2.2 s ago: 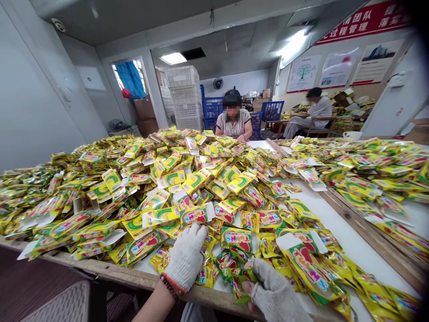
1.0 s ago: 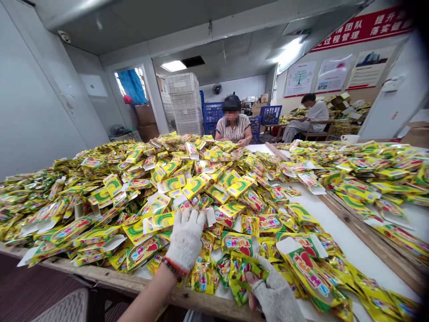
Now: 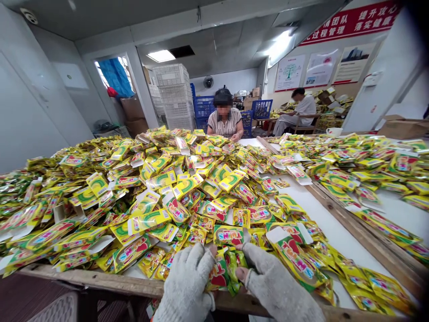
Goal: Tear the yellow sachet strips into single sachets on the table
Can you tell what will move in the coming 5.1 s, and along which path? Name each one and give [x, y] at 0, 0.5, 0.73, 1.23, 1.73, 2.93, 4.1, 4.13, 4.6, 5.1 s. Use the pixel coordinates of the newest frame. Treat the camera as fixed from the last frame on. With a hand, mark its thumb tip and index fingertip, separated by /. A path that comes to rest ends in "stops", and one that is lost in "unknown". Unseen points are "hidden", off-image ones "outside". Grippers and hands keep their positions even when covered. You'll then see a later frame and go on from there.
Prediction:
yellow-green printed carton: [217, 273] [220, 279] [222, 279] [222, 274] [300, 204] hidden hidden hidden hidden hidden
yellow-green printed carton: [149, 221] [149, 221] [149, 221] [149, 221] [149, 221] [149, 221] [149, 221] [149, 221] [149, 221] [146, 204]
left hand: [202, 284]/[216, 250] [204, 291]/[221, 254] [200, 293]/[220, 254] [224, 283]/[210, 252] [198, 257]/[195, 241] [237, 270]/[238, 270] [210, 248]/[211, 253] [213, 251]/[214, 258] [237, 273]/[225, 250] [157, 223]/[159, 207]

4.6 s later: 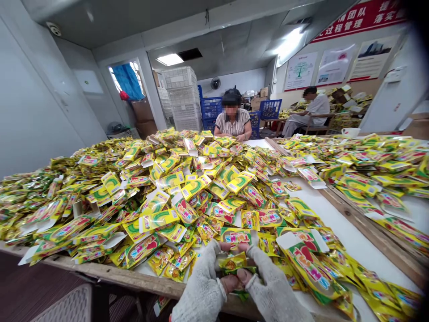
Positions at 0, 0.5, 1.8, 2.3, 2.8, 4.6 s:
yellow-green printed carton: [159, 219] [156, 203] [231, 293] [238, 288] [236, 281] hidden
bunch of yellow-green sachets: [235, 265] hidden [247, 284] hidden hidden hidden
left hand: [248, 276]/[234, 253] [166, 222]/[168, 207] [216, 310]/[227, 266] [221, 302]/[230, 262] [240, 301]/[221, 247] unknown

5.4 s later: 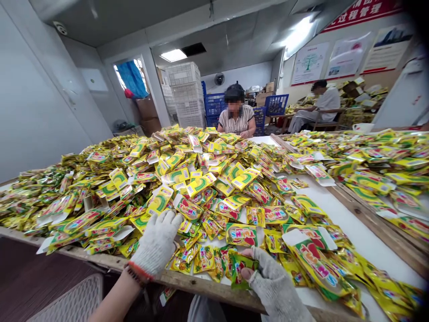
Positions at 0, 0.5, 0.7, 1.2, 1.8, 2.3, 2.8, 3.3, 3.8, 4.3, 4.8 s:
yellow-green printed carton: [168, 221] [216, 268] [219, 264] [231, 282] [234, 272] [232, 276] [340, 194] hidden hidden hidden hidden
yellow-green printed carton: [188, 207] [188, 207] [188, 207] [188, 207] [188, 207] [188, 207] [188, 207] [188, 207] [188, 207] [193, 218] [207, 230]
bunch of yellow-green sachets: [242, 268] [242, 268] [243, 264] [249, 275] hidden hidden hidden hidden hidden hidden hidden
bunch of yellow-green sachets: hidden hidden hidden hidden hidden hidden [222, 261] [218, 260] [224, 266] [232, 259] [239, 254]
left hand: [169, 233]/[181, 219] [209, 264]/[216, 244] [215, 278]/[214, 238] [214, 292]/[229, 255] [218, 284]/[229, 249] [239, 282]/[228, 257] [196, 239]/[194, 244] [201, 258]/[207, 252] [220, 250]/[218, 256] [211, 241]/[215, 234] [212, 232]/[207, 221]
right hand: [241, 268]/[240, 256] [241, 262]/[241, 254] [244, 256]/[245, 250] [246, 265]/[245, 261] [239, 286]/[231, 288] [241, 288]/[243, 305] [335, 233]/[312, 218] [238, 254]/[225, 248] [233, 270]/[227, 261] unknown

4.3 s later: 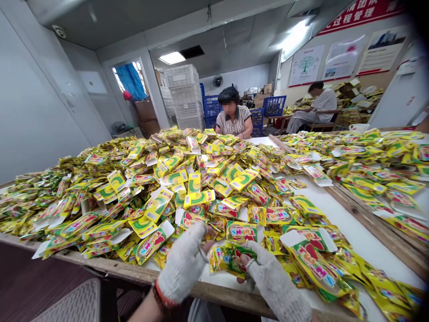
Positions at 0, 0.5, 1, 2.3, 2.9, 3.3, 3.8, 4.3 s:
yellow-green printed carton: [192, 220] [206, 231] [214, 264] [233, 268] hidden hidden hidden hidden
bunch of yellow-green sachets: [230, 261] [238, 255] [245, 257] hidden hidden hidden hidden hidden
bunch of yellow-green sachets: hidden hidden hidden hidden [269, 268] [265, 275] [259, 271] [234, 269]
left hand: [210, 242]/[214, 236] [210, 234]/[205, 223] [207, 277]/[213, 246] [235, 283]/[226, 254] [214, 253]/[217, 248] [202, 249]/[207, 246] [196, 234]/[199, 230] unknown

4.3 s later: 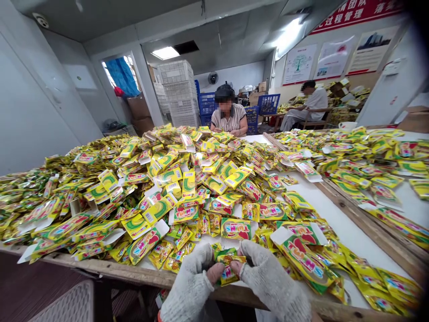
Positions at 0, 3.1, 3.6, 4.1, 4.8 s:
yellow-green printed carton: [185, 212] [228, 276] [380, 158] hidden hidden
bunch of yellow-green sachets: [215, 257] [215, 257] [215, 257] [212, 261] [225, 252]
right hand: [236, 261]/[241, 262] [236, 279]/[231, 290] [325, 220]/[316, 216] [220, 265]/[211, 250] [224, 250]/[227, 242]

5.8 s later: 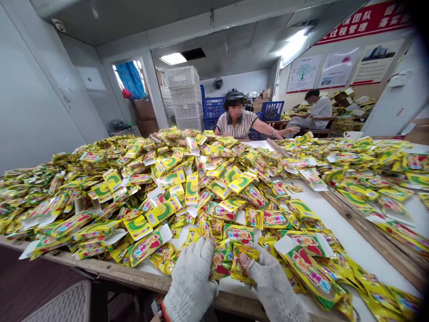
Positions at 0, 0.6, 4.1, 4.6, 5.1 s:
yellow-green printed carton: [220, 262] [232, 270] hidden hidden hidden
left hand: [207, 281]/[211, 240] [213, 291]/[223, 252] unknown
right hand: [240, 249]/[233, 244] [246, 257]/[241, 249] unknown

